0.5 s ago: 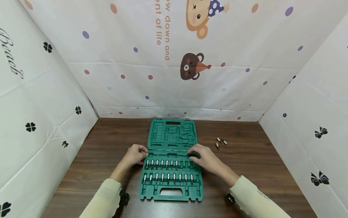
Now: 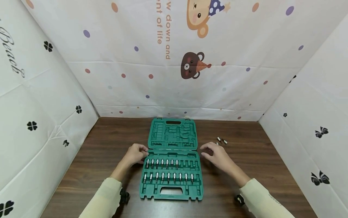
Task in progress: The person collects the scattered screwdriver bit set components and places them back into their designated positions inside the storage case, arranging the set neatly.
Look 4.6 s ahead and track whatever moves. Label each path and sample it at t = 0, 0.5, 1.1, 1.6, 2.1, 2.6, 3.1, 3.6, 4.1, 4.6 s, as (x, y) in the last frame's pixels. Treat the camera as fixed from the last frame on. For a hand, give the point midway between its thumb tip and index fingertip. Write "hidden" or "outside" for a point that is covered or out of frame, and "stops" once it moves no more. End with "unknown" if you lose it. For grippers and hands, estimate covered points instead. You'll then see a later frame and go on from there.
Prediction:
silver screwdriver bit socket: (225, 141) (225, 141) (225, 141) (225, 141) (225, 141) (226, 141) (227, 140) (219, 140) (211, 144) (201, 149)
right hand: (202, 153) (214, 148) (225, 143) (227, 141) (227, 142) (228, 142) (229, 141) (220, 141) (211, 145) (202, 151)

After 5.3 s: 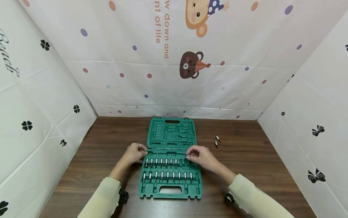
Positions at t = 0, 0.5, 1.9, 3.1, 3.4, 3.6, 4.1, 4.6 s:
silver screwdriver bit socket: (188, 156) (182, 160) (181, 162) stops
right hand: (188, 158) (182, 163) (179, 161) (179, 161) (179, 160) (179, 160) (184, 156) (197, 148)

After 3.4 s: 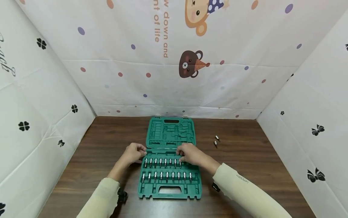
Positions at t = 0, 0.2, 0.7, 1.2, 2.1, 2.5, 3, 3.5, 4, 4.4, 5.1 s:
silver screwdriver bit socket: (215, 144) (215, 144) (215, 144) (215, 144) (215, 144) (215, 144) (216, 143) (214, 143) (214, 144) (212, 146) (203, 149)
right hand: (178, 160) (178, 160) (184, 156) (197, 148) (215, 142) (216, 143) (217, 143) (216, 143) (216, 145) (214, 147) (204, 151)

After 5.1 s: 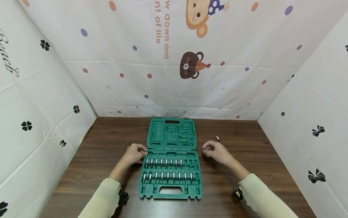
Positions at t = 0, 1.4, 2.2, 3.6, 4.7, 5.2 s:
silver screwdriver bit socket: (204, 150) (187, 160) (185, 162) stops
right hand: (205, 152) (187, 162) (186, 163) (185, 161) (205, 149) (217, 141)

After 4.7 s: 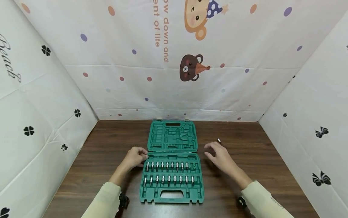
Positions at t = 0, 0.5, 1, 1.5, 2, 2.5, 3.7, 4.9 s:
silver screwdriver bit socket: (219, 140) (219, 140) (219, 140) (219, 140) (218, 140) (218, 142) (207, 150) (193, 163)
right hand: (206, 151) (218, 143) (220, 140) (220, 142) (220, 142) (220, 143) (208, 151) (193, 165)

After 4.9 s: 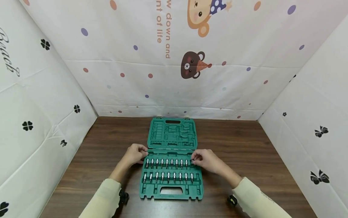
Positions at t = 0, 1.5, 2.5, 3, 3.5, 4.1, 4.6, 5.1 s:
left hand: (148, 154) (148, 154) (148, 152) (147, 140) (148, 131) (150, 129) stops
right hand: (193, 163) (190, 161) (191, 161) (196, 145) (199, 133) stops

